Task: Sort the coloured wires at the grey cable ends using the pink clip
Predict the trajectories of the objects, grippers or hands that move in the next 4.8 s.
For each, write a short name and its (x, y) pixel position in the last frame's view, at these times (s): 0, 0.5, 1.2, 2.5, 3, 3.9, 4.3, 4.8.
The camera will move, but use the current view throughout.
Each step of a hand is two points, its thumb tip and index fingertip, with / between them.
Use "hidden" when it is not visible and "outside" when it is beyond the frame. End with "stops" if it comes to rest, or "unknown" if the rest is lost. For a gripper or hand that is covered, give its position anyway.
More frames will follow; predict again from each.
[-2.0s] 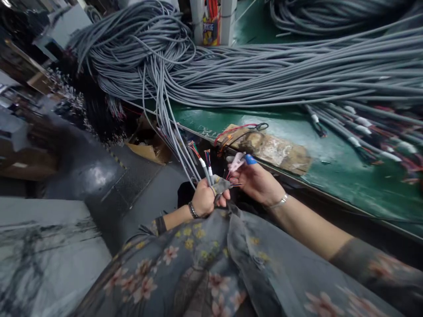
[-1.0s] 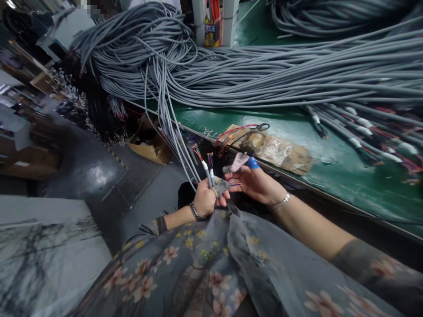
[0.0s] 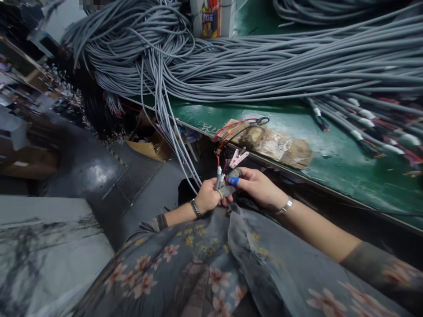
bunch of grey cables with coloured wire ends: (219, 179) (215, 177) (211, 175) (212, 171) (212, 169) (224, 181) (214, 177) (215, 178)
left hand: (241, 186)/(229, 192) (235, 182)/(225, 190) (231, 178)/(224, 186) (233, 175)/(227, 182) (232, 172)/(225, 179) (241, 191)/(229, 195) (234, 176)/(225, 187) (237, 181)/(227, 190)
right hand: (225, 181)/(232, 182) (225, 178)/(230, 180) (231, 174)/(235, 178) (243, 152)/(235, 159) (240, 148)/(230, 158) (225, 183)/(230, 184) (230, 177)/(234, 179) (225, 178)/(232, 181)

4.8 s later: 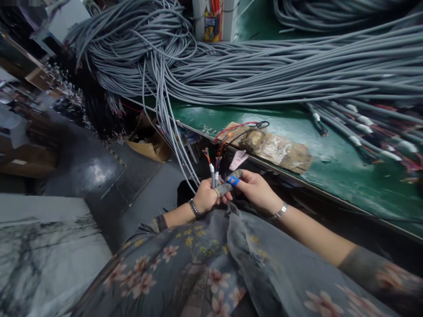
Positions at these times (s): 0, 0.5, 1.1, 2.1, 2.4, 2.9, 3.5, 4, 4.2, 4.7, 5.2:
bunch of grey cables with coloured wire ends: (215, 180) (213, 179) (209, 178) (212, 172) (213, 174) (211, 172) (212, 171) (209, 175) (209, 174) (210, 172) (213, 179)
left hand: (236, 184)/(227, 193) (233, 183)/(227, 195) (229, 180)/(225, 188) (231, 176)/(230, 183) (235, 178)/(230, 186) (232, 174)/(229, 182) (234, 175)/(228, 183) (231, 177)/(227, 184) (230, 174)/(226, 183) (231, 173)/(226, 181) (232, 182)/(225, 190)
right hand: (225, 180)/(232, 184) (222, 181)/(226, 183) (233, 172)/(237, 180) (243, 152)/(231, 160) (250, 147)/(234, 161) (242, 155)/(235, 164) (240, 151)/(232, 159) (242, 151)/(233, 162) (240, 153)/(233, 162) (241, 151)/(232, 158) (236, 174)/(235, 180)

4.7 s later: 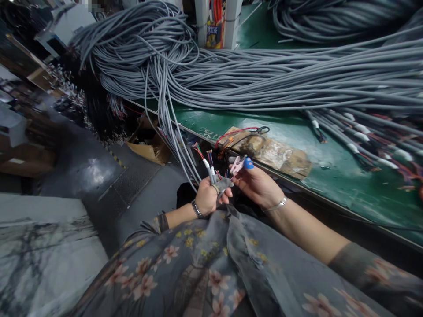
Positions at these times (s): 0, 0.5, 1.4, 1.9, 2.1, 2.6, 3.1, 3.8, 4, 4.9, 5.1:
bunch of grey cables with coloured wire ends: (211, 176) (214, 183) (214, 176) (219, 173) (220, 174) (216, 178) (213, 175) (223, 185) (226, 185) (211, 181) (209, 177)
left hand: (232, 177)/(227, 185) (233, 186)/(226, 194) (235, 181)/(228, 189) (242, 179)/(233, 186) (242, 179)/(233, 187) (238, 184)/(229, 192) (232, 175)/(226, 183) (243, 194)/(231, 198) (244, 196)/(232, 199) (229, 182)/(225, 190) (228, 179)/(226, 187)
right hand: (242, 156)/(232, 162) (237, 178)/(236, 184) (243, 153)/(232, 166) (239, 156)/(234, 168) (240, 158)/(233, 167) (246, 153)/(237, 166) (241, 156)/(231, 165) (231, 185)/(234, 186) (232, 184)/(233, 187) (230, 183)/(237, 186) (243, 166)/(239, 174)

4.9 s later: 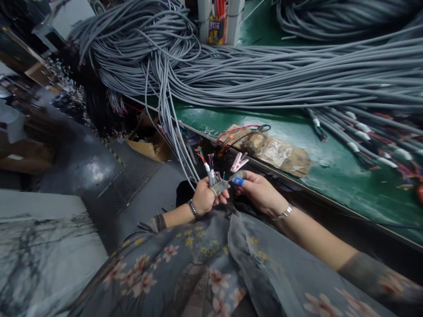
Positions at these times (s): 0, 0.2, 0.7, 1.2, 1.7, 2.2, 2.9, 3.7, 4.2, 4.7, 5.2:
bunch of grey cables with coloured wire ends: (211, 178) (209, 175) (216, 170) (213, 175) (214, 172) (211, 176) (227, 201) (214, 184) (214, 187) (206, 184) (219, 188)
left hand: (229, 180)/(225, 188) (228, 176)/(225, 184) (237, 176)/(232, 182) (234, 179)/(228, 186) (233, 172)/(227, 181) (229, 178)/(224, 185) (244, 202)/(233, 212) (223, 185)/(227, 182) (227, 184)/(232, 194) (218, 176)/(224, 177) (234, 188)/(237, 186)
right hand: (230, 180)/(236, 183) (243, 164)/(239, 172) (245, 151)/(235, 165) (246, 150)/(234, 164) (241, 153)/(235, 161) (246, 154)/(240, 167) (239, 197)/(236, 192) (237, 185)/(235, 189) (236, 188)/(239, 192) (231, 191)/(236, 194) (238, 188)/(243, 193)

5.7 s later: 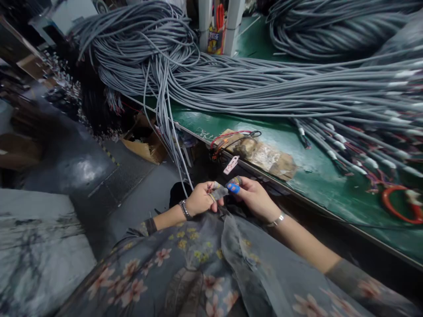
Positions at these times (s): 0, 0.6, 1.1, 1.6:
left hand: (233, 190)/(222, 200) (229, 187)/(219, 197) (222, 183)/(214, 189) (225, 183)/(215, 194)
right hand: (226, 185)/(230, 190) (220, 183)/(225, 187) (218, 183)/(223, 188) (222, 182)/(223, 184)

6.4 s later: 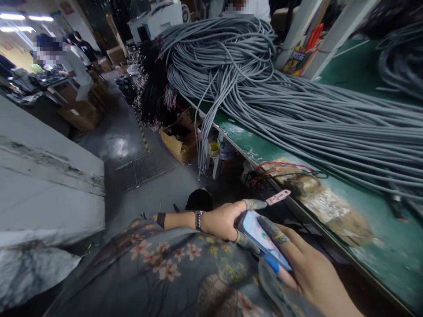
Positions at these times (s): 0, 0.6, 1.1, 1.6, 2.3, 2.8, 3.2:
small tin with blue lid: (264, 241) (275, 241) (273, 236) (264, 233) (263, 235) (264, 233) (268, 232)
left hand: (260, 260)/(265, 205) (259, 266)/(266, 199) (243, 207)/(251, 215) (246, 214)/(255, 218) (245, 218)/(256, 219) (246, 220)/(259, 222) (242, 211)/(254, 217)
right hand: (270, 253)/(262, 232) (303, 246)/(275, 224) (299, 235)/(278, 223) (288, 234)/(271, 223) (289, 237)/(271, 225) (288, 237)/(271, 225) (292, 233)/(276, 227)

